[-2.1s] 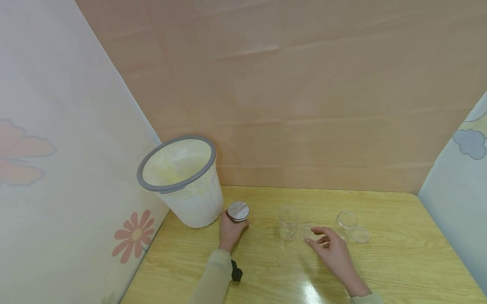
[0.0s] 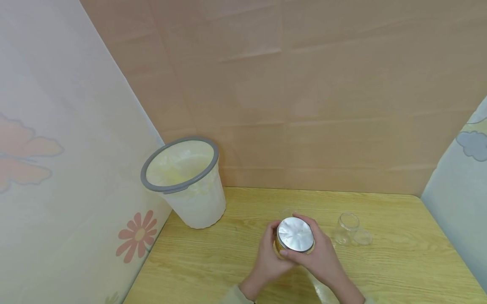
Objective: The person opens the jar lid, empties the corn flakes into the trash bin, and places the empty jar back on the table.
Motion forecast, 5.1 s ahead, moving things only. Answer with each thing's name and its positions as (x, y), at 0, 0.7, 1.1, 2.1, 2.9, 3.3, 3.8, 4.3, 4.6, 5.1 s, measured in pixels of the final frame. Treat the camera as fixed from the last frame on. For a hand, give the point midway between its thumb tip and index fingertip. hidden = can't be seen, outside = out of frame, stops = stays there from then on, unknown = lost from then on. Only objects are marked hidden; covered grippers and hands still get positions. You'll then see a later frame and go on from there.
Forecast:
clear plastic jar: (285, 247) (286, 246) (287, 246) (287, 247) (289, 257) stops
silver metal lid: (295, 234) (294, 235) (295, 235) (294, 237) (296, 243) (290, 240) (290, 239) (297, 244) (299, 244) (290, 239)
left hand: (300, 243) (302, 239) (303, 241) (305, 241) (307, 252) (304, 249) (304, 247) (309, 255) (310, 253) (305, 248)
right hand: (293, 235) (290, 237) (290, 236) (290, 237) (300, 245) (314, 241) (304, 243) (293, 248) (297, 247) (311, 239)

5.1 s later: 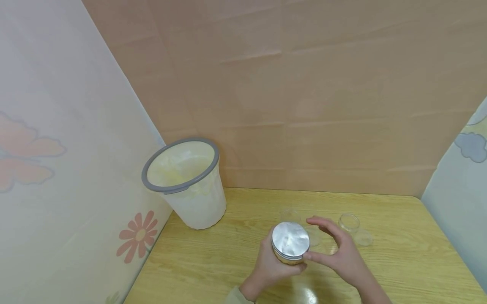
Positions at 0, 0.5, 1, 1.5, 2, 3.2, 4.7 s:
clear plastic jar: (288, 258) (288, 256) (289, 255) (288, 255) (289, 255) (290, 247) (255, 223)
silver metal lid: (291, 239) (289, 238) (296, 240) (292, 237) (292, 237) (299, 227) (314, 235)
left hand: (305, 248) (304, 246) (308, 248) (306, 245) (305, 246) (308, 244) (262, 225)
right hand: (312, 240) (307, 243) (294, 244) (305, 240) (303, 244) (304, 230) (315, 239)

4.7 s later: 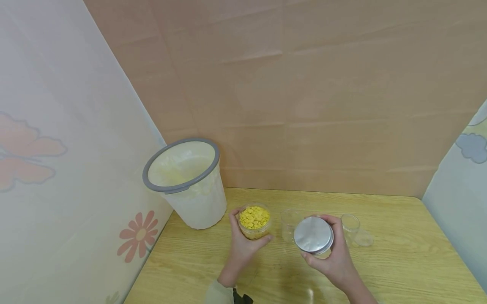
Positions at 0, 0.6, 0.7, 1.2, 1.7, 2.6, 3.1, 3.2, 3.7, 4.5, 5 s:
clear plastic jar: (255, 223) (226, 211) (219, 208) (180, 197) (158, 182) (157, 175) stops
left hand: (262, 225) (234, 212) (227, 208) (182, 195) (159, 182) (157, 176) stops

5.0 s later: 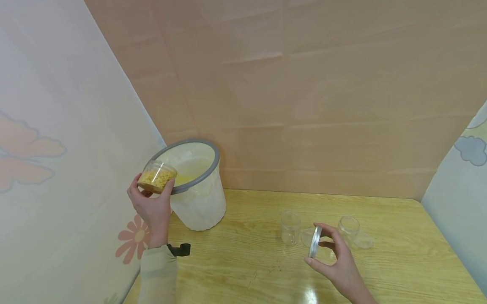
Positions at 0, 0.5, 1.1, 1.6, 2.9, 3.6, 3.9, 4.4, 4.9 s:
left hand: (156, 177) (155, 177) (154, 177) (155, 177) (153, 178) (154, 174) (154, 173) (154, 172) (159, 166)

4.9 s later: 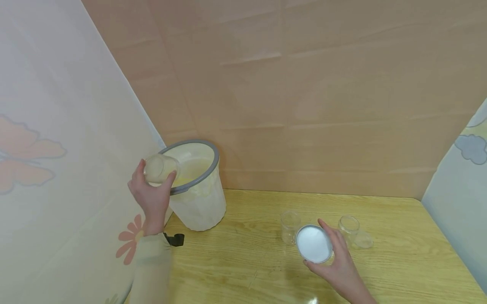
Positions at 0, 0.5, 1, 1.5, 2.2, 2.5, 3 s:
clear plastic jar: (161, 168) (163, 165) (164, 167) (167, 168) (169, 170) (170, 171) (175, 173)
silver metal lid: (314, 244) (314, 244) (314, 244) (314, 243) (313, 248) (310, 249) (302, 244)
left hand: (159, 167) (163, 164) (164, 166) (166, 167) (168, 170) (170, 170) (176, 180)
right hand: (317, 245) (317, 245) (317, 244) (317, 244) (313, 252) (309, 253) (306, 250)

